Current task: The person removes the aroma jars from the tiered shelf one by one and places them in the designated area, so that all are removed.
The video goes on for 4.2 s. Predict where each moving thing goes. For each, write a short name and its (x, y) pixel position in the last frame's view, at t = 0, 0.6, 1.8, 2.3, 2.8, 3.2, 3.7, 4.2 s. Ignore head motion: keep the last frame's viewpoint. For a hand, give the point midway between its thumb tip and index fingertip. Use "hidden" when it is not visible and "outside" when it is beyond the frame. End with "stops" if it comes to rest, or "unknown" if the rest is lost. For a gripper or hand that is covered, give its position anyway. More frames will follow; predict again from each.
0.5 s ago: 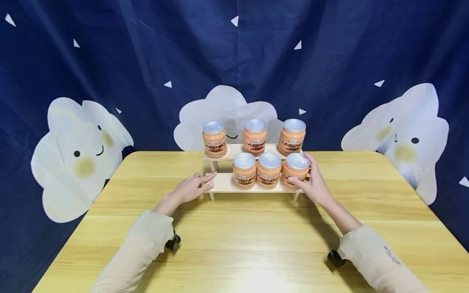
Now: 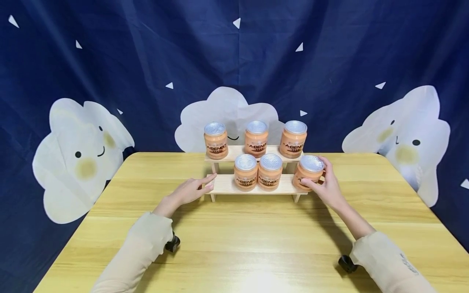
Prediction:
orange aroma jar with foil top: (308, 173) (320, 172) stops
right hand: (311, 169) (323, 166) (322, 166) (327, 163) (329, 167) (320, 172) (298, 176) (287, 172)

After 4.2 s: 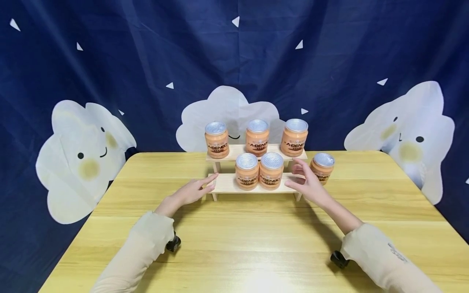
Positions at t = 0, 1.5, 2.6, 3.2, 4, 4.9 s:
orange aroma jar with foil top: (271, 171) (275, 172) (304, 173) (322, 173) (341, 181) (345, 176)
right hand: (289, 170) (276, 166) (306, 168) (326, 170) (346, 175) (352, 168)

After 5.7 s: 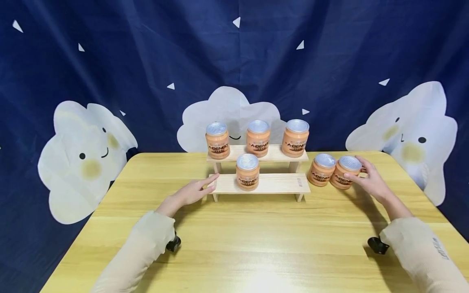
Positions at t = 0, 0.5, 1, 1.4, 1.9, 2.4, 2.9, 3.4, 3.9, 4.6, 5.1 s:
orange aroma jar with foil top: (248, 173) (248, 173) (248, 173) (248, 173) (248, 173) (248, 173) (248, 173) (248, 173) (248, 171) (248, 171) (260, 171)
right hand: (352, 165) (352, 164) (358, 157) (345, 154) (308, 164) (283, 169) (265, 170) (253, 166) (248, 166) (248, 167) (259, 168)

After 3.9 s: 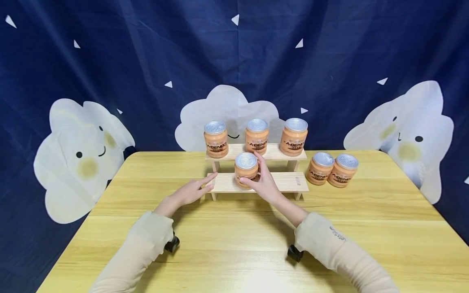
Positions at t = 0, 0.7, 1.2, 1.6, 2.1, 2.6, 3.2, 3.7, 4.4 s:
orange aroma jar with foil top: (246, 170) (247, 170) (258, 170) (274, 171) (299, 170) (318, 172) (348, 176) (369, 179) (369, 177)
right hand: (246, 165) (246, 166) (258, 167) (275, 167) (300, 167) (322, 168) (354, 172) (374, 174) (376, 171)

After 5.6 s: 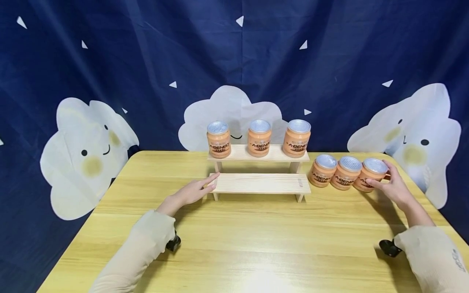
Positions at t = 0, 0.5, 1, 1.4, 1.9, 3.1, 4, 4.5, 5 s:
orange aroma jar with foil top: (296, 138) (296, 138) (296, 138) (296, 138) (296, 138) (302, 141) (323, 155) (328, 165) (331, 175)
right hand: (377, 170) (381, 160) (349, 151) (321, 149) (308, 138) (304, 135) (327, 150) (333, 160) (335, 170)

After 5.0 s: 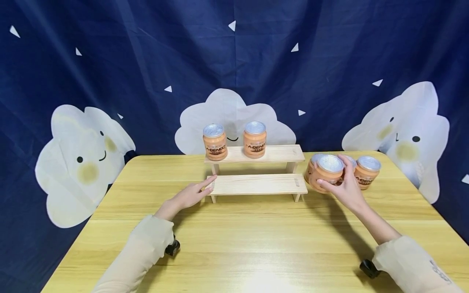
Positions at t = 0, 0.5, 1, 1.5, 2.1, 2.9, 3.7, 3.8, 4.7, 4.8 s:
orange aroma jar with foil top: (326, 173) (327, 184) (327, 187) (326, 187) (323, 186) stops
right hand: (329, 168) (330, 178) (329, 183) (328, 183) (325, 183) (326, 183) (334, 176) (336, 174) (307, 151) (299, 150)

